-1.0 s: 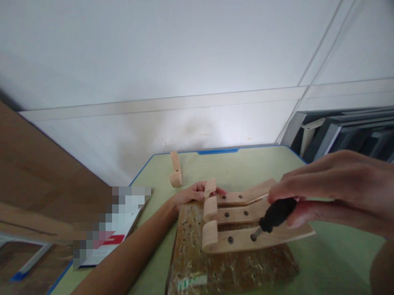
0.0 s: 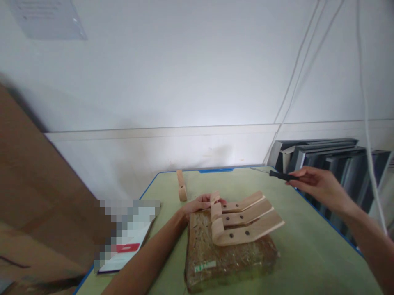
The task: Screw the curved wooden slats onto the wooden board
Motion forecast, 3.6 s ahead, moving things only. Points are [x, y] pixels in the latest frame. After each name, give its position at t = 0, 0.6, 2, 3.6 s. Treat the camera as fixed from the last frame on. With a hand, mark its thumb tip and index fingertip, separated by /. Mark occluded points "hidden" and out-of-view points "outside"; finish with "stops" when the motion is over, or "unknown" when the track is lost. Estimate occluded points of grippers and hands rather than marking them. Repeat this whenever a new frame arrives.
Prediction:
black-handled screwdriver: [277, 175] [279, 208] [274, 206] hidden
curved wooden slat: [182, 186] [182, 186] [212, 193] [257, 247]
left hand: [214, 206]/[222, 204] [198, 183]/[200, 178] [190, 204]/[193, 194] [227, 266]/[236, 245]
right hand: [287, 180]/[289, 178] [268, 208]/[266, 203] [266, 208]/[266, 202] [288, 250]/[277, 233]

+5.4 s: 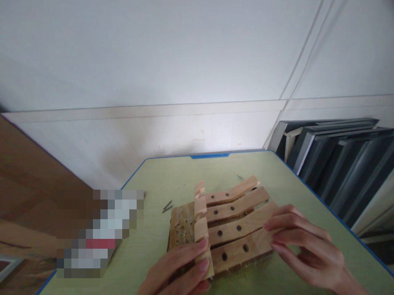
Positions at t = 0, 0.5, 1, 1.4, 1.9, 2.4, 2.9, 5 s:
curved wooden slat: [244, 248] [246, 247] [245, 246] [241, 253] [235, 262] [228, 259] [235, 262] [244, 232]
dark metal screw: [167, 205] [167, 205] [167, 205] [167, 205] [167, 205] [164, 191] [160, 170] [228, 255]
right hand: [277, 243]/[274, 247] [278, 239]/[273, 242] [276, 237]/[265, 234] [295, 245]/[282, 237] [153, 198]/[154, 191] [147, 218]/[147, 210] [142, 178]/[139, 176] [233, 248]/[226, 246]

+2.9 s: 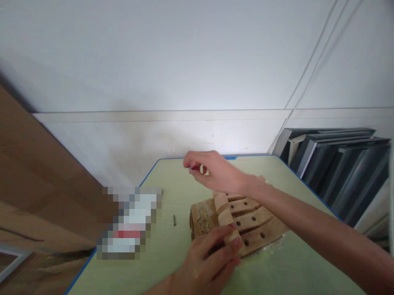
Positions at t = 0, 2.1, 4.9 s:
curved wooden slat: [262, 235] [264, 218] hidden
dark metal screw: [188, 168] [247, 240] hidden
left hand: [233, 256]/[241, 243] [235, 238]/[236, 225] unknown
right hand: [189, 173]/[185, 171] [258, 228]/[251, 227] unknown

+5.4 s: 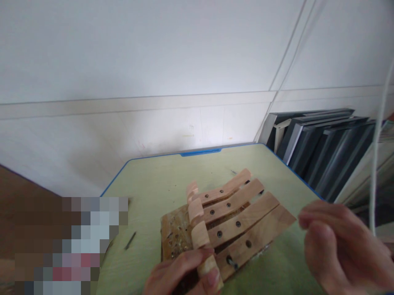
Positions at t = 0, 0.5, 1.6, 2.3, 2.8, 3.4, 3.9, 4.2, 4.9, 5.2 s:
black-handled screwdriver: hidden hidden [287, 258] [262, 254] [257, 246] [254, 222] [257, 222] [252, 223] [241, 233] [230, 243]
curved wooden slat: hidden [253, 252] [246, 262] [237, 265] [239, 264] [243, 257] [242, 259] [244, 258] [242, 260] [244, 261]
dark metal screw: [231, 262] [231, 262] [231, 262] [231, 265] [230, 263] [230, 258] stops

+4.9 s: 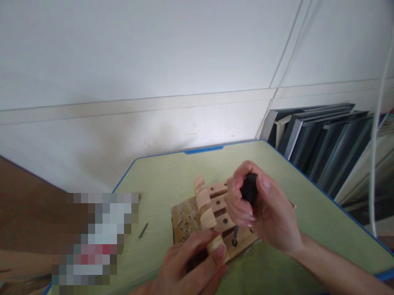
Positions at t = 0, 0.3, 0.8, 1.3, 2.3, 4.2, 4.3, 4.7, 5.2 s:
black-handled screwdriver: [245, 202] [236, 211] [257, 198] [245, 202] [245, 200] [240, 207] [240, 209] [236, 209] [241, 210]
curved wooden slat: [246, 235] [248, 236] [247, 235] [244, 237] [244, 240] hidden [236, 246] stops
right hand: [259, 173]/[239, 192] [238, 210]/[218, 201] [275, 173]/[264, 179] [254, 176]/[247, 179] [247, 189]/[240, 186] [237, 220]/[233, 195] [234, 223]/[232, 197] [230, 224]/[229, 196] [234, 224]/[233, 198]

